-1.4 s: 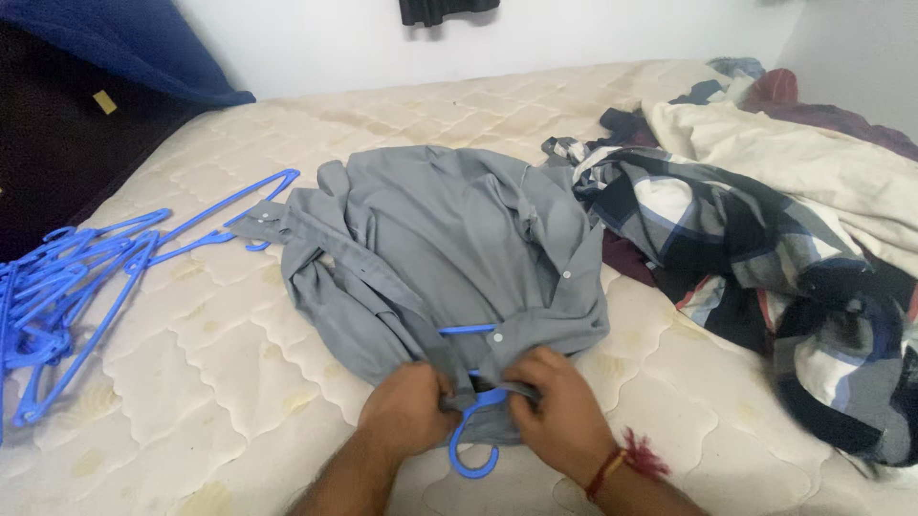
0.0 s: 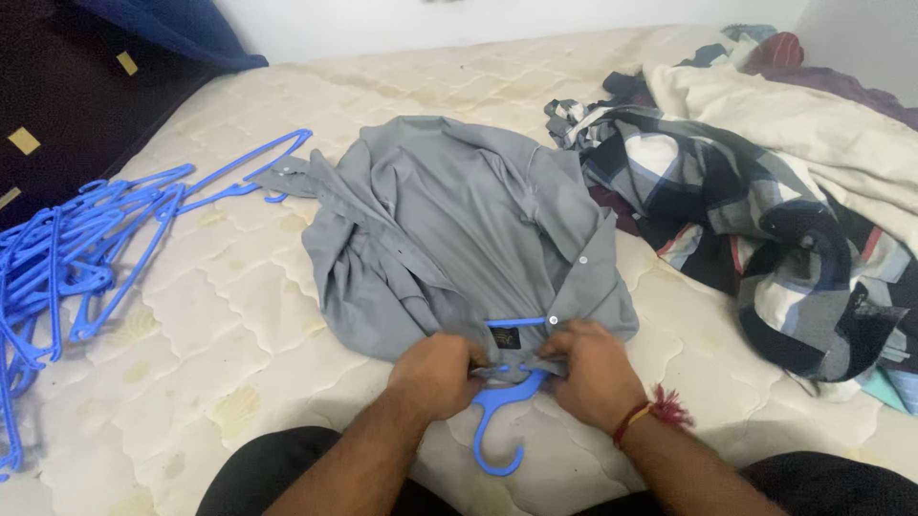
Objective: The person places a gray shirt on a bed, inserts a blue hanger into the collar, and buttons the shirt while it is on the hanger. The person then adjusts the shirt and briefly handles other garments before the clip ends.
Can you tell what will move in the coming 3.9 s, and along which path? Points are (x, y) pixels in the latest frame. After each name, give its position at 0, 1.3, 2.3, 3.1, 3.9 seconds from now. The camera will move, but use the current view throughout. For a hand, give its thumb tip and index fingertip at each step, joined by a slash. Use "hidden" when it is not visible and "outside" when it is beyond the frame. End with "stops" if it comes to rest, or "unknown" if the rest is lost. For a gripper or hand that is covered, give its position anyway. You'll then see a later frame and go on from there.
gray button-up shirt: (459, 247) (468, 261) (472, 259) (475, 266) (466, 259)
blue plastic hanger: (502, 393) (498, 377) (485, 376) (490, 401) (479, 422)
left hand: (480, 389)/(483, 372) (449, 390)/(463, 347) (467, 353)/(468, 337) (428, 339)/(376, 296) (480, 364)/(485, 341)
right hand: (550, 385)/(543, 353) (619, 387)/(608, 367) (523, 369)/(506, 353) (535, 431)/(504, 407) (501, 381)/(503, 372)

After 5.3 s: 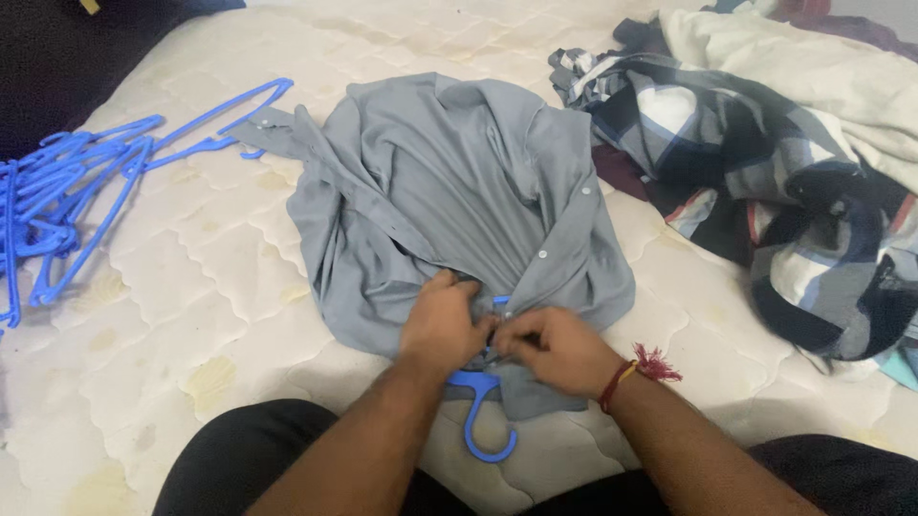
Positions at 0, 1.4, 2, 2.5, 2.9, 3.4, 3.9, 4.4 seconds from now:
gray button-up shirt: (462, 229) (469, 239) (470, 238) (469, 239) (472, 240) stops
left hand: (491, 322)/(473, 286) (491, 315)/(493, 313) (495, 309)/(501, 291) (502, 322)/(502, 295) (502, 318)/(501, 296) (501, 312)/(507, 302) (498, 296)/(505, 299) (490, 301)/(491, 312)
right hand: (506, 351)/(499, 353) (514, 333)/(504, 321) (510, 318)/(509, 309) (511, 316)/(510, 309) (512, 316)/(510, 306) (513, 317)/(501, 299) (521, 305)/(506, 295) (512, 331)/(510, 318)

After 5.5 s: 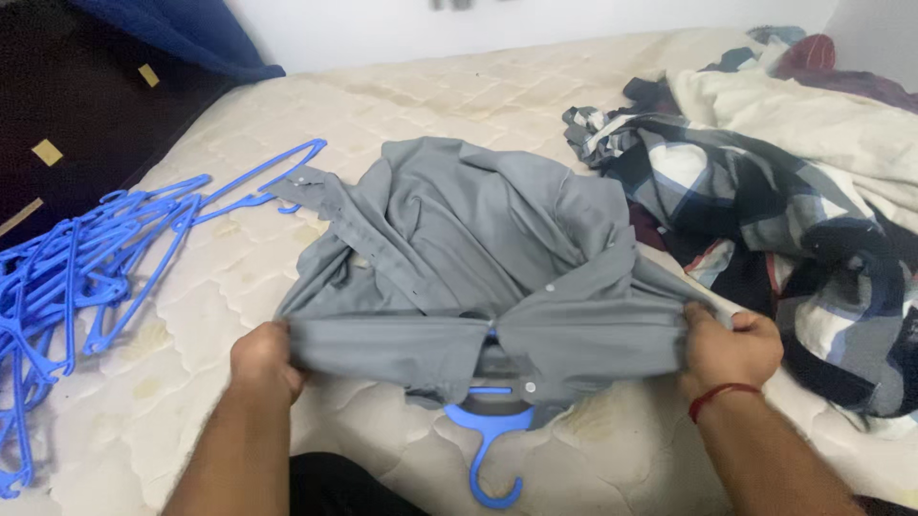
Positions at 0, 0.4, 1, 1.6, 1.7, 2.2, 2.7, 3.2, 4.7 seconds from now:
gray button-up shirt: (488, 280) (483, 278) (509, 294) (512, 308) (508, 313) (502, 313) (504, 315) (509, 315) (498, 311)
blue plastic hanger: (491, 424) (502, 435) (526, 486) stops
left hand: (284, 320)/(294, 323) (305, 310)/(304, 321) (345, 286)/(343, 283) (445, 392)/(400, 364) (433, 401)/(390, 372) (504, 347)/(455, 357) (498, 339)/(472, 301) (487, 311)/(473, 313) (512, 322)/(513, 326)
right hand: (692, 309)/(726, 315) (678, 291)/(669, 297) (637, 309)/(645, 280) (551, 386)/(597, 383) (548, 393)/(600, 397) (569, 377)/(584, 357) (568, 351)/(555, 327) (579, 314)/(570, 301) (536, 342)/(525, 333)

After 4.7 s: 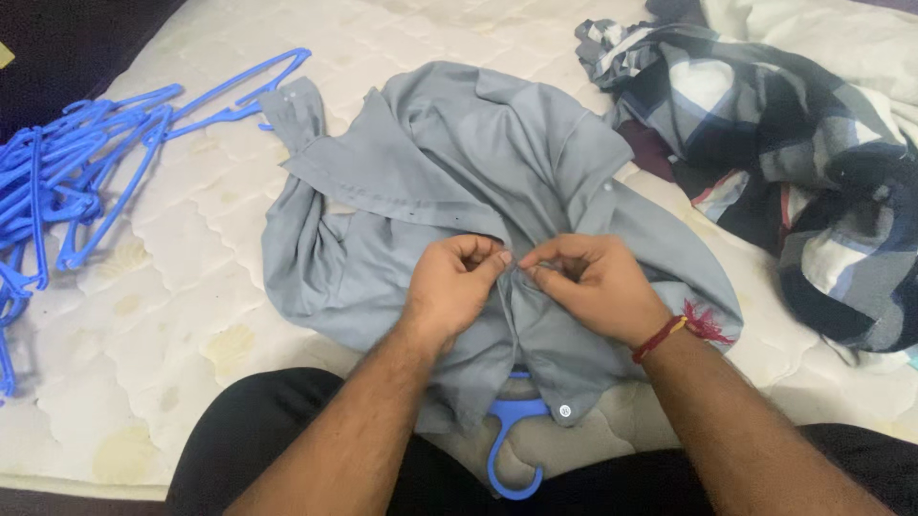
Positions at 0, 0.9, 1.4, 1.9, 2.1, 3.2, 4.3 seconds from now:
left hand: (508, 255)/(510, 260) (518, 277)/(512, 272) (511, 272)/(502, 274) (516, 276)/(506, 277) (511, 260)/(513, 262) (520, 273)/(521, 265) (509, 266)/(511, 265)

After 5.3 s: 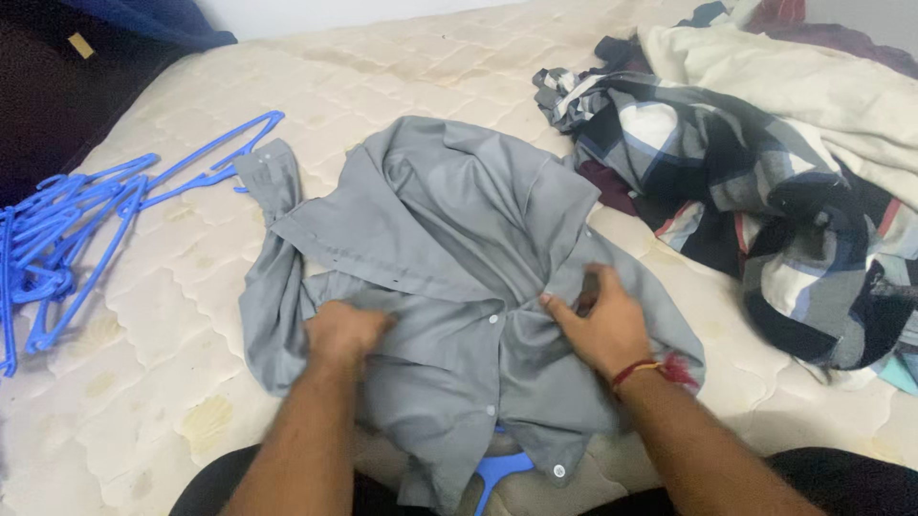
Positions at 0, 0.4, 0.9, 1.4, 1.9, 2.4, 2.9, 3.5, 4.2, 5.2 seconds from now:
left hand: (390, 320)/(359, 323) (362, 334)/(329, 332) (457, 277)/(445, 270) (423, 277)/(419, 253) (457, 286)/(439, 261) (488, 293)/(458, 274) (463, 300)/(458, 288) (471, 293)/(468, 292) (495, 300)/(502, 296) (501, 293)/(503, 292)
right hand: (548, 295)/(588, 267) (572, 292)/(609, 288) (541, 303)/(554, 307) (538, 274)/(530, 263) (532, 283)/(526, 272) (510, 309)/(508, 308) (524, 302)/(526, 290) (520, 304)/(519, 292) (516, 304)/(513, 295) (516, 293)/(505, 279)

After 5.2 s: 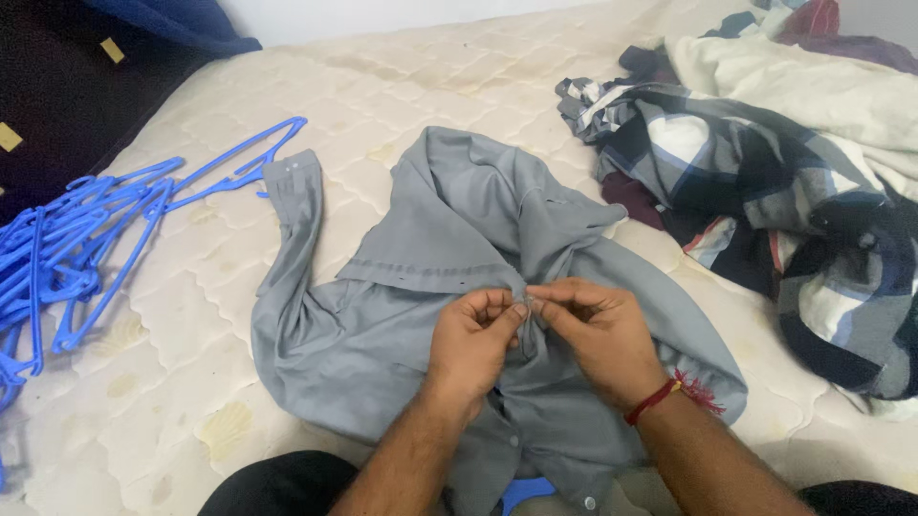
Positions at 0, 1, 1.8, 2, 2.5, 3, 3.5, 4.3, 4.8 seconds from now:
left hand: (524, 308)/(526, 307) (528, 314)/(530, 300) (529, 316)/(532, 318) (519, 308)/(525, 310) (521, 307)/(525, 308) (525, 308)/(530, 309) (445, 279)/(422, 273) (423, 269)/(418, 291) (451, 270)/(438, 285)
right hand: (540, 309)/(529, 294) (545, 309)/(537, 300) (540, 315)/(530, 305) (537, 317)/(538, 296) (536, 317)/(539, 288) (548, 307)/(546, 294) (585, 291)/(584, 272) (636, 266)/(630, 247) (622, 286)/(635, 270)

